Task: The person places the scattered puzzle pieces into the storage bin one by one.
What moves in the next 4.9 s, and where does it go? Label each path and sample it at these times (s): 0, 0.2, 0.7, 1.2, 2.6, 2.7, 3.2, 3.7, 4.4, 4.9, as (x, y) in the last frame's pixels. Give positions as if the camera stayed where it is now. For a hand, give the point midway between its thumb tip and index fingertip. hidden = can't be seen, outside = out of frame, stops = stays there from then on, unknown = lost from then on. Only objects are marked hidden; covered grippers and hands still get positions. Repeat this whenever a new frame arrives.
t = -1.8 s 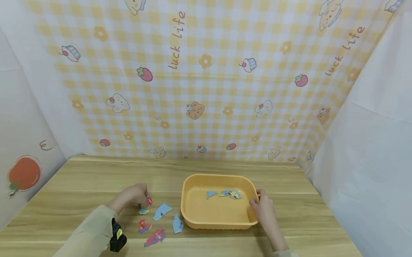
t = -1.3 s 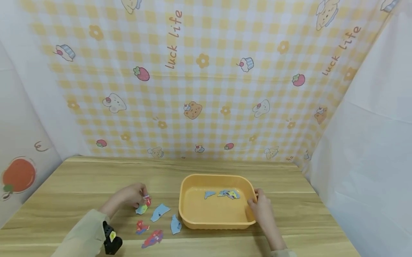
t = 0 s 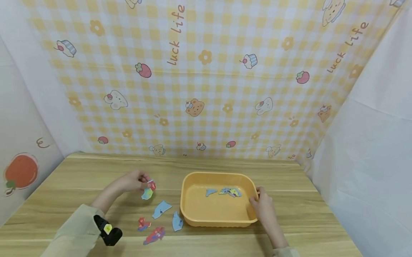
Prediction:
red, green and blue puzzle piece: (149, 190) (151, 190) (158, 186) (174, 181) (197, 184) (197, 185) (198, 188) (197, 190) stops
left hand: (145, 187) (148, 187) (156, 182) (172, 178) (196, 181) (196, 181) (198, 186) (198, 188) stops

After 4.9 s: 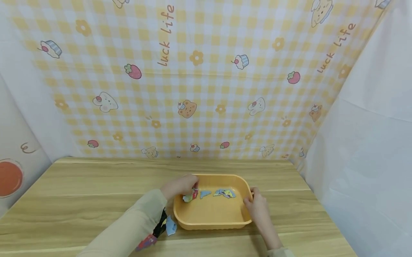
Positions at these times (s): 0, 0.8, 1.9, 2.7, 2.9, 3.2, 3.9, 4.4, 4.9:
left hand: (190, 192) (193, 191) (179, 175) (158, 188) (156, 194) (154, 204) (153, 213) stops

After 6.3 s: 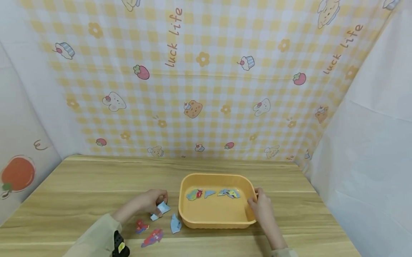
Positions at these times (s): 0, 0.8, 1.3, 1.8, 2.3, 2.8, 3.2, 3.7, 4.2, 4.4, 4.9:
long light blue puzzle piece: (161, 210) (159, 205) (160, 197) (164, 187) (170, 181) (176, 179) (184, 179) (191, 180) (194, 182) (194, 183) (196, 186)
left hand: (160, 212) (159, 204) (160, 196) (164, 185) (169, 179) (176, 176) (184, 176) (190, 179) (193, 180) (193, 181) (196, 185)

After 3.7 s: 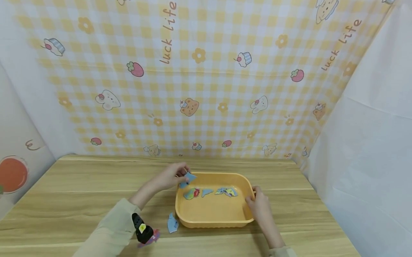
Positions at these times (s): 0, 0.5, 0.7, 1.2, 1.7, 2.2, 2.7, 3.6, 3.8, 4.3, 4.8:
long light blue puzzle piece: (187, 180) (191, 182) (191, 182) (193, 186) (194, 191) (194, 195) (194, 201) (194, 205) stops
left hand: (187, 178) (190, 180) (190, 181) (193, 184) (194, 189) (194, 192) (195, 197) (196, 200) (196, 200) (197, 199) (198, 198)

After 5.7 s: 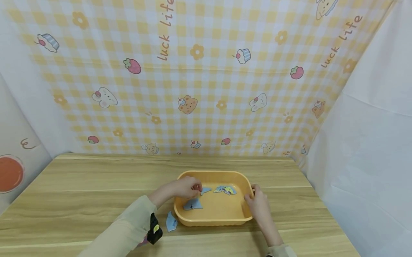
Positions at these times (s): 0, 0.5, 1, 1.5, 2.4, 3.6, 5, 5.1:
left hand: (197, 195) (196, 188) (187, 175) (177, 170) (169, 189) (172, 214) (168, 224) (167, 224)

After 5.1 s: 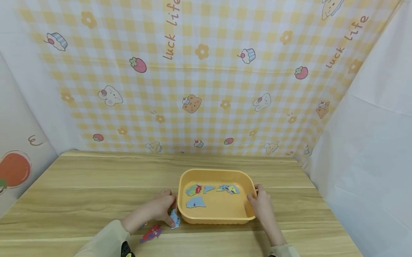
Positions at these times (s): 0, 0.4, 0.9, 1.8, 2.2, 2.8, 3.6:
short light blue puzzle piece: (175, 219) (175, 218) (174, 216) (169, 208) (168, 204) (167, 196) (172, 183)
left hand: (170, 221) (174, 217) (171, 212) (165, 201) (164, 197) (162, 191) (165, 178)

